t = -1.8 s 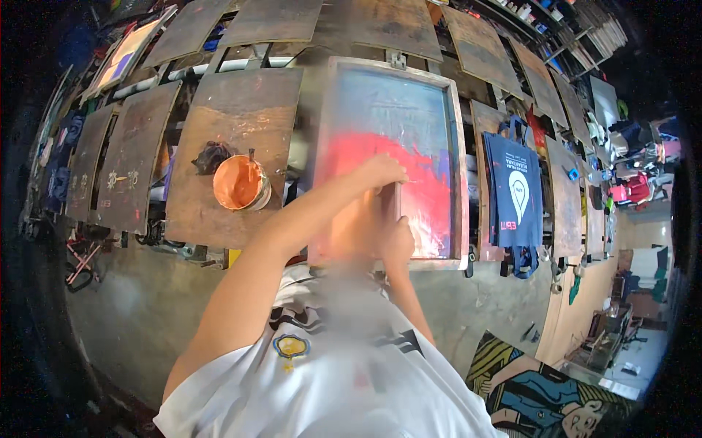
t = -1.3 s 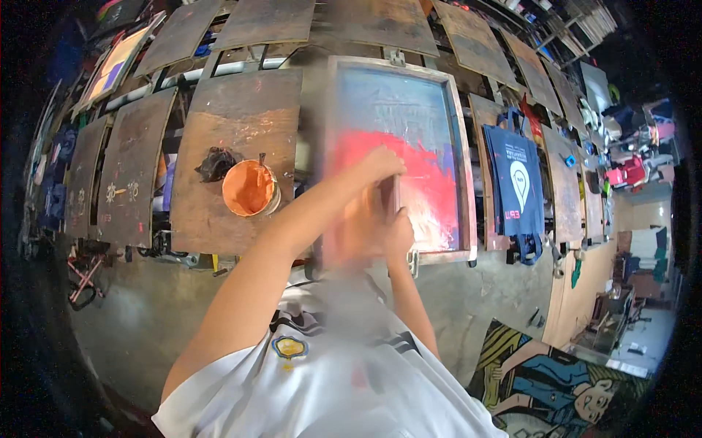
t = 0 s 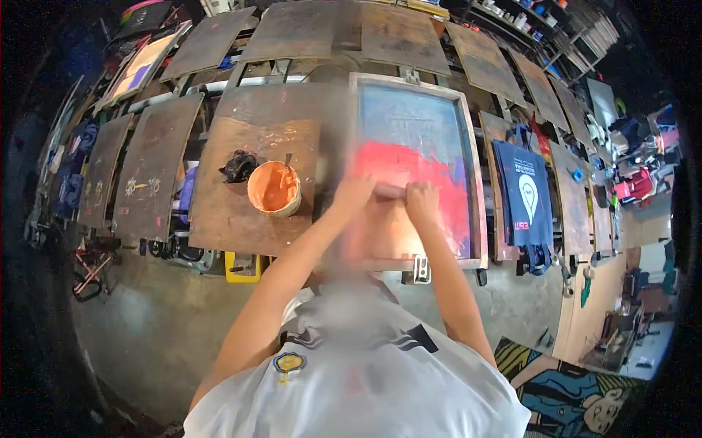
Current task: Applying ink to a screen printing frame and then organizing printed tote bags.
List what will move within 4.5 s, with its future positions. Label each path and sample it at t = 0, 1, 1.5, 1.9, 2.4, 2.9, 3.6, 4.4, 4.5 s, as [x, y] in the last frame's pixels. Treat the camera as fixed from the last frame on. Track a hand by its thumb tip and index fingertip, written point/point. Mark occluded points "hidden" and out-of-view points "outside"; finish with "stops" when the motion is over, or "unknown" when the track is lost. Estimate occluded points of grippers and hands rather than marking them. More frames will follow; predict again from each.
wooden-handled squeegee: [388, 193] [415, 207] [398, 216] [391, 210] [385, 193] [361, 199] [367, 192] [342, 200] [342, 200]
left hand: [369, 193]/[370, 183] [412, 225]/[422, 209] [407, 233]/[404, 204] [345, 248]/[332, 238] [356, 251]/[347, 237] [353, 258]/[347, 238] [351, 257]/[351, 241] [336, 252]/[330, 247] [335, 251]/[330, 246]
right hand: [411, 196]/[412, 194] [428, 241]/[432, 226] [419, 234]/[423, 218] [410, 232]/[415, 215] [394, 212]/[404, 204] [353, 209]/[366, 202] [350, 216]/[360, 201] [466, 247]/[480, 232] [467, 247]/[479, 232]

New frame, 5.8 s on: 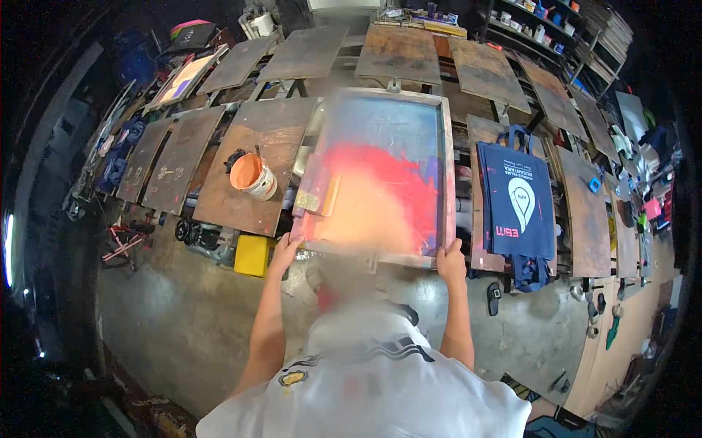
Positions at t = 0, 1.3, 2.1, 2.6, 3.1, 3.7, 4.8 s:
wooden screen printing frame with red and orange ink: [380, 173] [378, 164] [384, 166] [379, 149] [267, 178] [171, 301] [110, 289]
wooden-handled squeegee: [318, 194] [320, 195] [318, 193] [303, 180] [227, 237] [190, 345] [143, 339]
left hand: [299, 237]/[299, 240] [308, 243]/[306, 239] [290, 214]/[295, 228] [277, 214]/[284, 225] [206, 282]/[222, 290] [195, 379]/[210, 380] [148, 362]/[161, 363]
right hand: [443, 248]/[453, 247] [449, 249]/[459, 252] [440, 240]/[447, 244] [447, 239]/[454, 241] [384, 256]/[399, 248] [262, 302]/[272, 295] [164, 271]/[169, 266]

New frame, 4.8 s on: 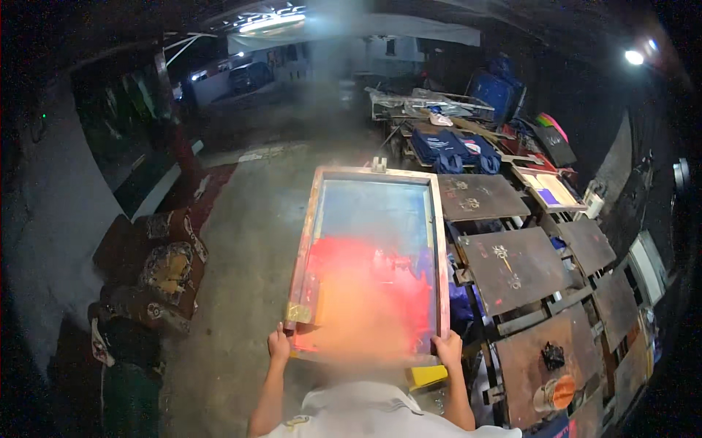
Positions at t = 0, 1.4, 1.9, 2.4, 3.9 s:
wooden screen printing frame with red and orange ink: [373, 257] [412, 205] [452, 206] [469, 218] [492, 226]
wooden-handled squeegee: [304, 300] [357, 198] [407, 186] [434, 185] [462, 195]
left hand: [279, 323]/[284, 337] [327, 207]/[327, 221] [381, 183]/[373, 196] [416, 182]/[409, 192] [443, 199]/[437, 204]
right hand: [434, 339]/[438, 339] [423, 272]/[429, 281] [444, 267]/[445, 277] [443, 261]/[438, 272] [479, 262]/[480, 279]

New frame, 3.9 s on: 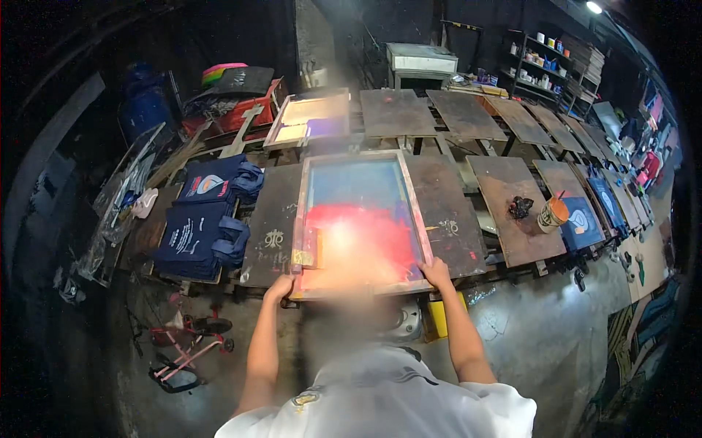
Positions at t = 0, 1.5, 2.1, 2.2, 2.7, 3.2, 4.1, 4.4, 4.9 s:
navy tote bag with white, pink and orange print: [580, 223] [580, 223] [580, 223] [580, 223] [580, 223] [580, 223] [580, 223] [591, 222] [605, 211]
left hand: [295, 273]/[295, 282] [382, 344]/[381, 343] [500, 369]/[490, 370] [512, 371]/[503, 373] [550, 368]/[544, 371] [591, 318]/[585, 323] [552, 247]/[548, 254] [565, 241]/[561, 241] [585, 222]/[582, 223]
right hand: [419, 264]/[432, 266] [436, 318]/[443, 309] [538, 372]/[539, 368] [546, 377]/[547, 373] [565, 379]/[564, 376] [606, 333]/[604, 331] [622, 258]/[618, 261] [616, 248]/[613, 252] [606, 224]/[604, 226]

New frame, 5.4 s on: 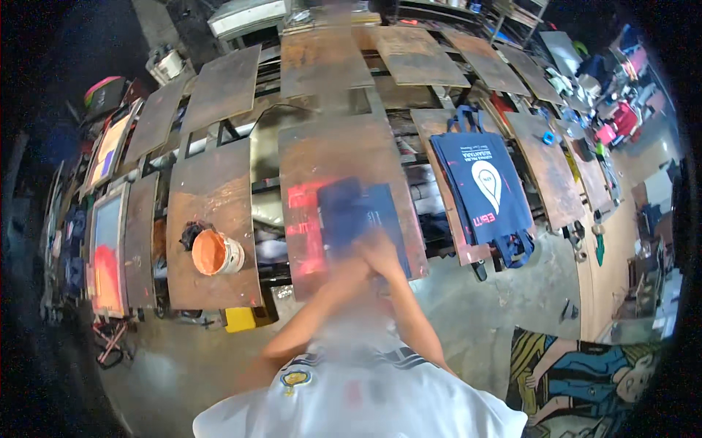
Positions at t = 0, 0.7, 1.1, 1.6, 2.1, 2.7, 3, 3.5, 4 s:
navy tote bag with white, pink and orange print: [362, 227] [383, 232] [402, 228] [378, 214] [362, 253] [373, 247] [410, 252] [433, 253] [361, 373]
left hand: [366, 280]/[370, 269] [389, 289]/[377, 261] [374, 275]/[376, 245] [320, 239]/[325, 223] [299, 249]/[311, 238] [309, 256]/[309, 246] [346, 249]/[340, 237] [380, 268]/[360, 243] [296, 391]/[274, 379]
right hand: [357, 243]/[372, 227] [399, 230]/[398, 229] [415, 205]/[413, 206] [413, 170]/[408, 161] [378, 194]/[369, 197] [418, 191]/[417, 195] [448, 210]/[443, 199] [477, 226]/[472, 209] [417, 306]/[404, 302]

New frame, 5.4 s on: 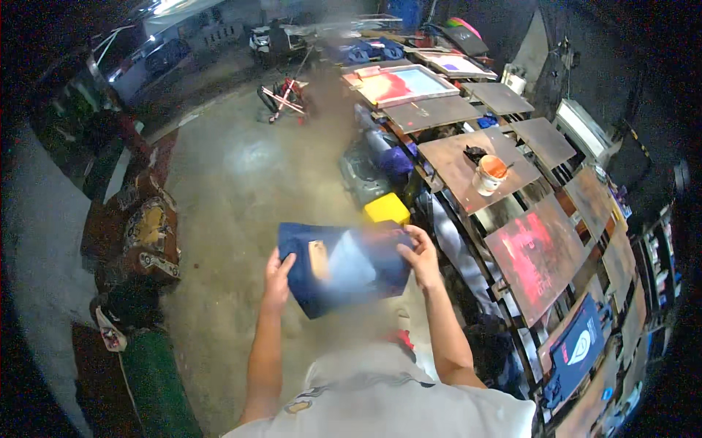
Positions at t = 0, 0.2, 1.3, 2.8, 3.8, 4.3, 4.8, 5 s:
navy tote bag with white, pink and orange print: [344, 266] [379, 255] [401, 217] [334, 142] [278, 116] [271, 107] [273, 87] [273, 78]
left hand: [292, 256]/[290, 244] [329, 239]/[331, 229] [358, 220]/[353, 213] [306, 142]/[307, 137] [260, 123]/[264, 119] [252, 115]/[255, 112] [262, 78]/[263, 79] [270, 69]/[272, 70]
right hand: [398, 249]/[406, 228] [432, 246]/[436, 231] [443, 201]/[438, 193] [363, 122]/[359, 119] [290, 96]/[289, 99] [277, 92]/[276, 91] [285, 77]/[284, 78] [285, 70]/[284, 71]

